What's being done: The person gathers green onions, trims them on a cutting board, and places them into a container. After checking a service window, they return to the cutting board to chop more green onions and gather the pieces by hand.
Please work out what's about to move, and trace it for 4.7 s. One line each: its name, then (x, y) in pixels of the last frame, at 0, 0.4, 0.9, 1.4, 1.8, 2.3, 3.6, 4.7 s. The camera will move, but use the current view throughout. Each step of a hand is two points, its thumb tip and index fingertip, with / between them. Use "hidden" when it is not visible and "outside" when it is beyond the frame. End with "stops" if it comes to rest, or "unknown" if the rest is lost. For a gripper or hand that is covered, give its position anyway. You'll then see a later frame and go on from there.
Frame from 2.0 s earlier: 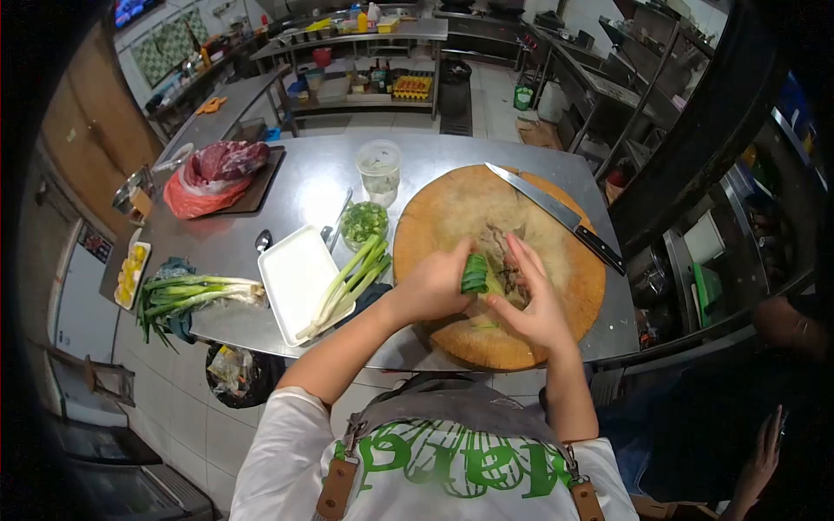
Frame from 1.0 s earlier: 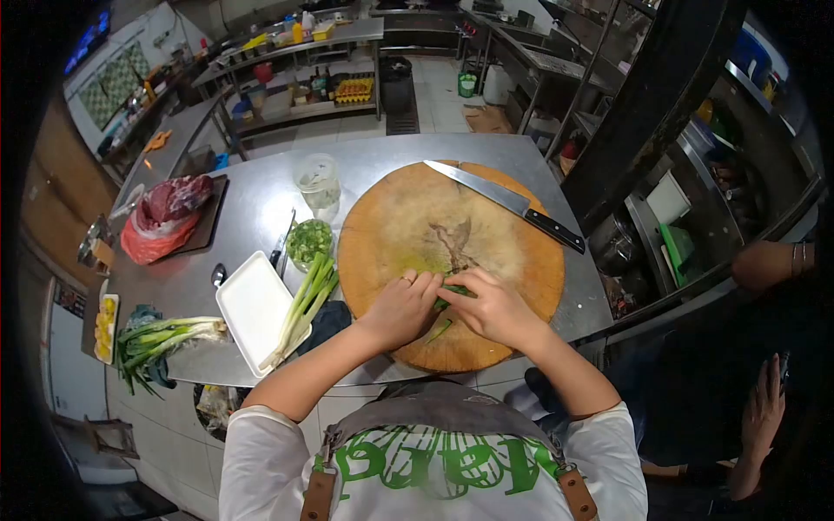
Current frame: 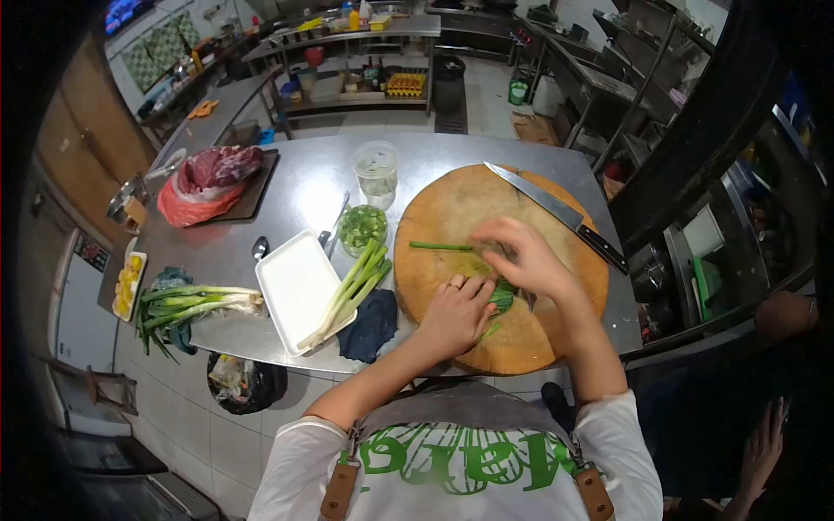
bunch of green onion leaves: (499, 296) (498, 301) (522, 294) (522, 289) (522, 287) hidden (515, 288) (527, 289)
large black-handled chef's knife: (559, 212) (559, 212) (559, 212) (559, 212) (559, 212) (559, 212) (559, 212) (546, 263)
left hand: (492, 309)/(494, 278) (492, 309)/(496, 283) (521, 308)/(521, 273) (512, 298)/(520, 271) (516, 302)/(515, 282) (508, 300)/(507, 284) (511, 298)/(513, 284) (522, 300)/(523, 283)
right hand: (488, 254)/(477, 232) (508, 305)/(503, 290) (535, 298)/(533, 283) (491, 335)/(494, 326) (461, 370)/(457, 364) (194, 359)/(169, 336) (525, 300)/(527, 292) (574, 316)/(579, 306)

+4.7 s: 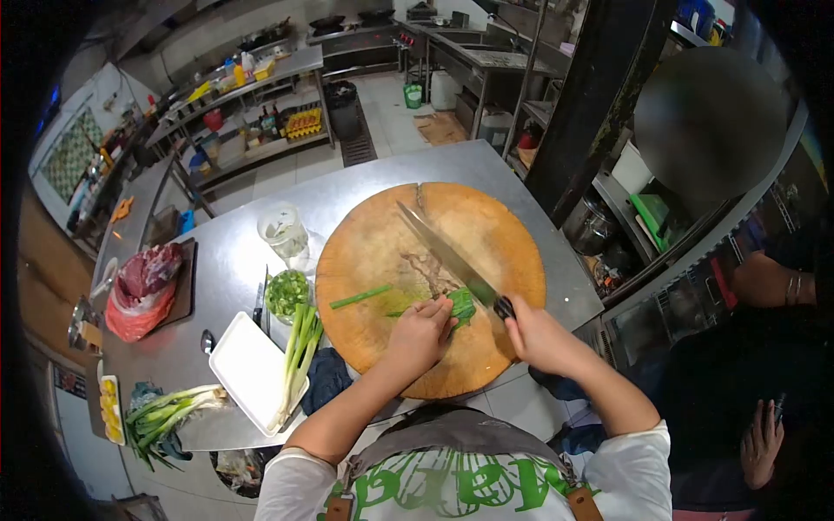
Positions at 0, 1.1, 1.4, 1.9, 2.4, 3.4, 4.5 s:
right hand: (511, 318)/(513, 304) (490, 325)/(504, 317) (503, 311)/(518, 302) (489, 318)/(503, 310) (489, 330)/(503, 321) (509, 335)/(525, 326) (501, 327)/(519, 319)

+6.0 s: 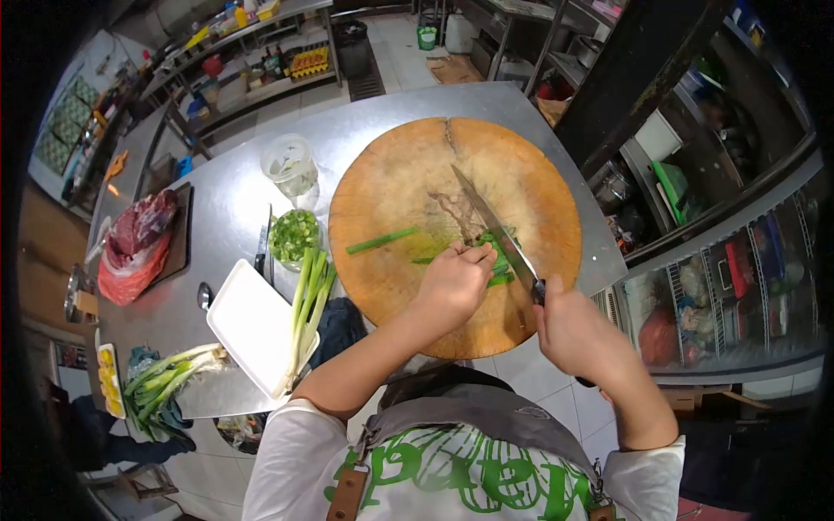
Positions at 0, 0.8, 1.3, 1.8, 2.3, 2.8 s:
bunch of green onion leaves: (494, 260) (491, 259) (491, 271) (488, 254) (481, 275) (479, 273)
large black-handled chef's knife: (504, 242) (489, 220) (527, 223) (518, 223) (488, 253) (475, 239)
left hand: (487, 273)/(490, 254) (485, 273)/(488, 255) (496, 281)/(485, 262) (481, 271)/(478, 254) (469, 297)/(470, 280) (471, 294)/(469, 276)
right hand: (540, 306)/(556, 296) (515, 279)/(531, 271) (562, 278)/(571, 271) (564, 294)/(569, 290) (549, 318)/(555, 304) (530, 296)/(541, 286)

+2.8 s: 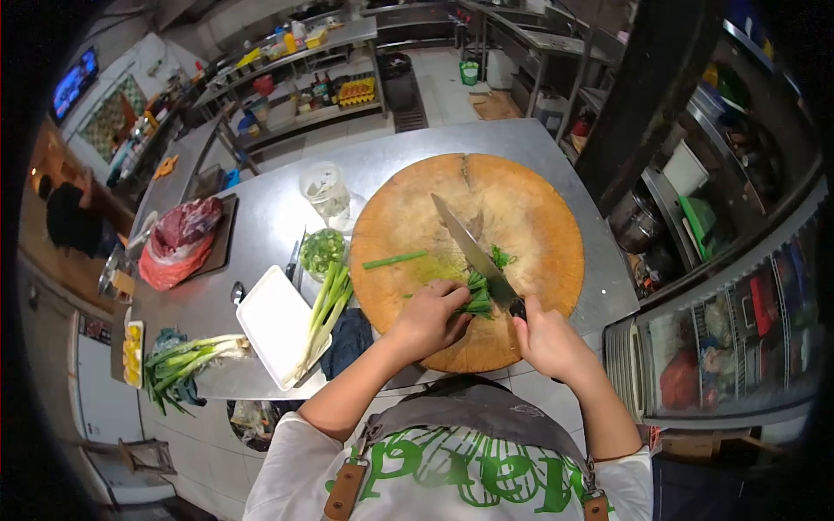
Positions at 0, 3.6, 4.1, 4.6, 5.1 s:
bunch of green onion leaves: (474, 294) hidden (372, 272) (386, 272) (397, 266)
large black-handled chef's knife: (486, 267) (503, 233) stops
small handful of green onion pieces: hidden hidden (380, 263) (483, 248) (408, 316)

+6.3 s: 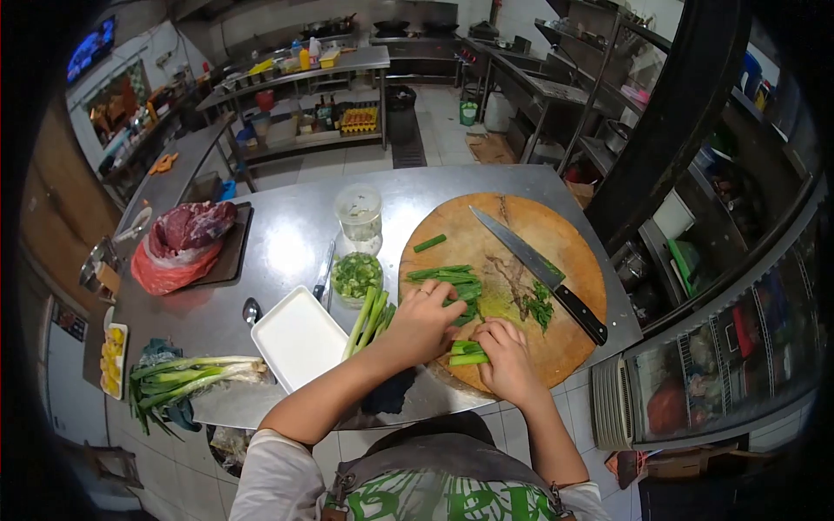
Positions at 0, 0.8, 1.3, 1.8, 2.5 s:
small handful of green onion pieces: (469, 353) (570, 364) (511, 406) (486, 425) (490, 397)
left hand: (453, 323)/(459, 304) (512, 374)/(527, 357) (502, 382)/(511, 387) (491, 395)/(516, 399) (484, 403)/(510, 382)
right hand: (486, 356)/(479, 338) (567, 361)/(559, 356) (512, 400)/(514, 382) (489, 432)/(488, 400) (506, 407)/(505, 395)

